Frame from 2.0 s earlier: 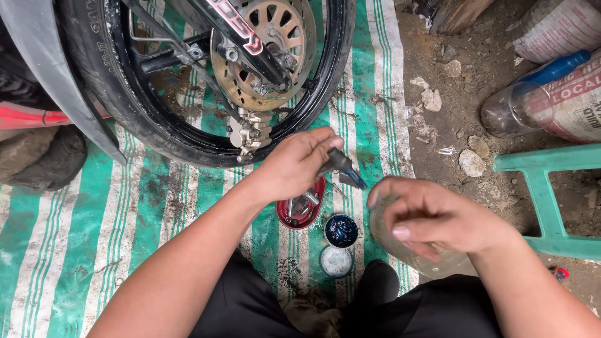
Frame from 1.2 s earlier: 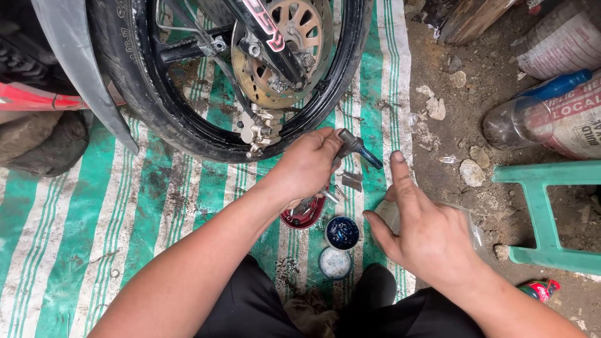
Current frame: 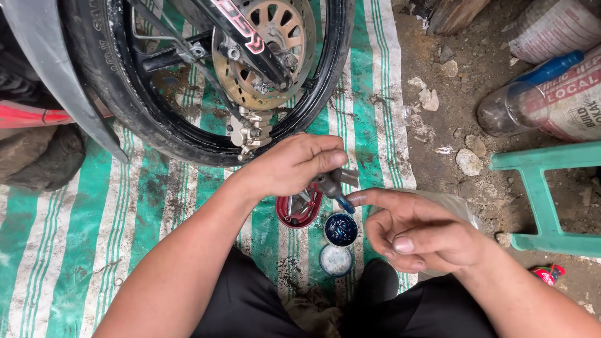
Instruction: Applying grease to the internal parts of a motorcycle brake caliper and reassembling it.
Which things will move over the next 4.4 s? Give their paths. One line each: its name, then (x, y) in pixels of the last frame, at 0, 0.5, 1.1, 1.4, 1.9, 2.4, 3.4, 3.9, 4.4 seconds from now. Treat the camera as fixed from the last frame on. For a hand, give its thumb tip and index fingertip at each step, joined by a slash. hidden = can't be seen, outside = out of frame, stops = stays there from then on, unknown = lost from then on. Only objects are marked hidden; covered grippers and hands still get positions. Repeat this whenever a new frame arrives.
dark metal caliper bracket with two slide pins: (329, 181) (325, 162) (315, 151) (320, 158) (332, 169) (292, 148) (297, 146) (298, 141) (292, 132)
left hand: (343, 158)/(329, 175) (332, 133)/(328, 156) (316, 115)/(311, 138) (324, 125)/(314, 143) (337, 135)/(325, 152) (293, 96)/(299, 136) (288, 92)/(301, 132) (289, 94)/(302, 129) (270, 82)/(297, 121)
right hand: (402, 244)/(353, 201) (385, 251)/(354, 180) (422, 218)/(363, 163) (419, 221)/(359, 165) (412, 218)/(352, 162) (360, 246)/(353, 233) (371, 241)/(357, 231) (364, 235)/(365, 238) (340, 219)/(327, 178)

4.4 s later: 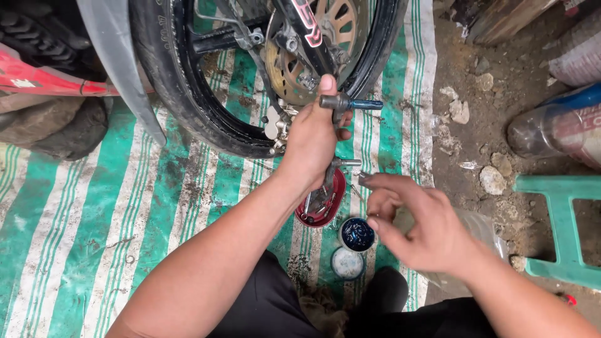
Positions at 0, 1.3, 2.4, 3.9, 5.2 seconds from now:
dark metal caliper bracket with two slide pins: (337, 127) (366, 139) (360, 153) (347, 129) (323, 143)
left hand: (324, 73)/(343, 117) (367, 103)/(372, 142) (370, 108)/(381, 151) (341, 91)/(351, 131) (325, 78)/(342, 112)
right hand: (373, 219)/(365, 177) (350, 230)/(351, 170) (368, 226)/(340, 201) (355, 203)/(370, 152) (383, 222)/(360, 173)

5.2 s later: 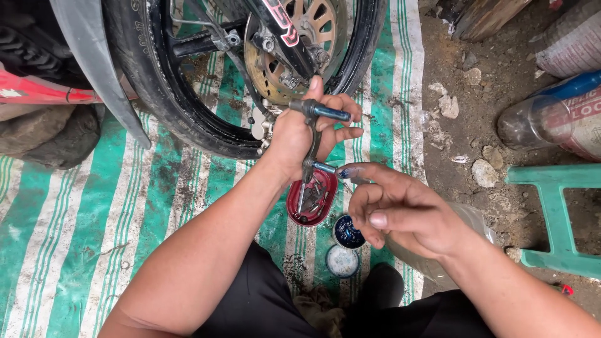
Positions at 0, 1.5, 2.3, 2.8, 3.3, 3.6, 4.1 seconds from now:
dark metal caliper bracket with two slide pins: (313, 143) (314, 123) (319, 137) (316, 137) (319, 137) (318, 136) (323, 144)
left hand: (312, 78)/(331, 112) (293, 74)/(323, 101) (306, 112)/(317, 117) (302, 115)/(314, 118) (311, 117)/(319, 119) (316, 119)/(322, 121) (328, 127)/(325, 130)
right hand: (375, 219)/(350, 171) (357, 226)/(353, 155) (347, 180)/(344, 140) (362, 182)/(336, 148) (352, 181)/(327, 149) (348, 178)/(324, 153) (348, 179)/(326, 168)

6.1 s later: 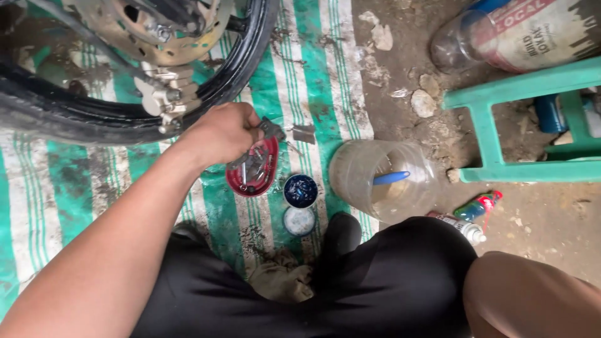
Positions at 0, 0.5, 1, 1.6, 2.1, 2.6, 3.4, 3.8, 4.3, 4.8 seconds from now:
dark metal caliper bracket with two slide pins: (265, 134) (263, 140) (258, 136) (272, 120) (296, 131) (308, 123) (263, 162) (249, 165) stops
silver brake caliper body: (169, 94) (169, 94) (169, 94) (169, 94) (169, 94) (178, 102) (178, 96) (169, 104) (166, 103) (177, 109)
left hand: (261, 139)/(257, 136) (263, 131)/(261, 129) (257, 124)/(255, 124) (271, 116)/(255, 103) (299, 126)/(282, 114) (188, 89)/(155, 96) (182, 87)/(153, 86) (166, 105)/(149, 106) (164, 106)/(144, 104) (174, 111)/(165, 101)
right hand: (510, 173)/(502, 139) (477, 184)/(470, 155) unknown

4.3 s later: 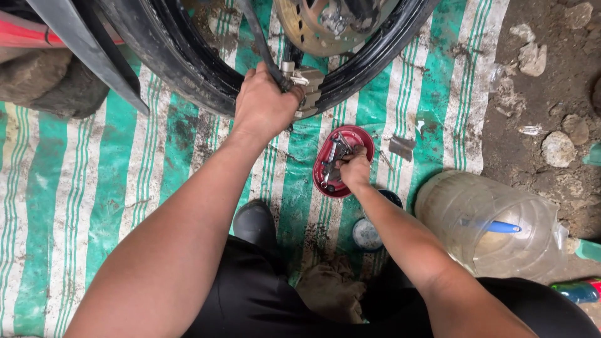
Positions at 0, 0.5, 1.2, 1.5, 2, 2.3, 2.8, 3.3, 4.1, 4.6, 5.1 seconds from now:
silver brake caliper body: (302, 90) (315, 100) (371, 138) (312, 117) (307, 100) (307, 94) (304, 97) (303, 125) stops
small black rubber boot: hidden hidden hidden hidden hidden hidden (341, 174) (400, 150) (415, 150) (411, 133) (414, 138)
left hand: (297, 91)/(278, 82) (308, 100)/(299, 85) (337, 128)/(342, 96) (300, 104)/(281, 84) (297, 92)/(272, 76) (298, 89)/(271, 73) (296, 87)/(276, 70) (391, 198)/(412, 148) (406, 164)/(436, 144) (394, 130)/(431, 110) (400, 147)/(417, 119)
right hand: (337, 165)/(352, 154) (338, 186)/(342, 170) (357, 163)/(365, 155) (376, 167)/(379, 152) (341, 186)/(335, 167) (343, 186)/(334, 168) (352, 172)/(344, 157) (413, 144)/(402, 108) (398, 221)/(398, 216) (400, 230)/(402, 234) (445, 177)/(425, 136)

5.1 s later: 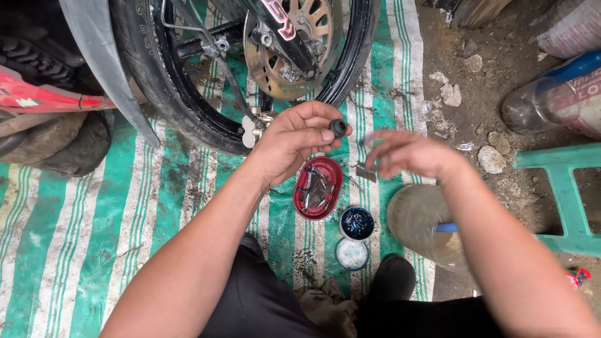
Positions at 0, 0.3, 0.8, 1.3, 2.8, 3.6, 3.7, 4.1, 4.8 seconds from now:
small black rubber boot: (338, 129) (348, 145) (365, 157) (368, 158) (371, 163) (359, 157) (359, 155) (361, 162) (359, 161)
left hand: (330, 136)/(338, 116) (339, 156)/(347, 133) (357, 172)/(367, 147) (359, 175)/(365, 150) (361, 171)/(373, 155) (357, 158)/(364, 155) (355, 151)/(364, 156) (356, 168)/(362, 153) (356, 163)/(364, 158)
right hand: (382, 171)/(362, 145) (434, 201)/(390, 153) (439, 205)/(401, 164) (404, 201)/(388, 152) (433, 206)/(392, 163) (429, 198)/(408, 170) (429, 197)/(408, 170) (430, 192)/(411, 167) (430, 192)/(413, 167)

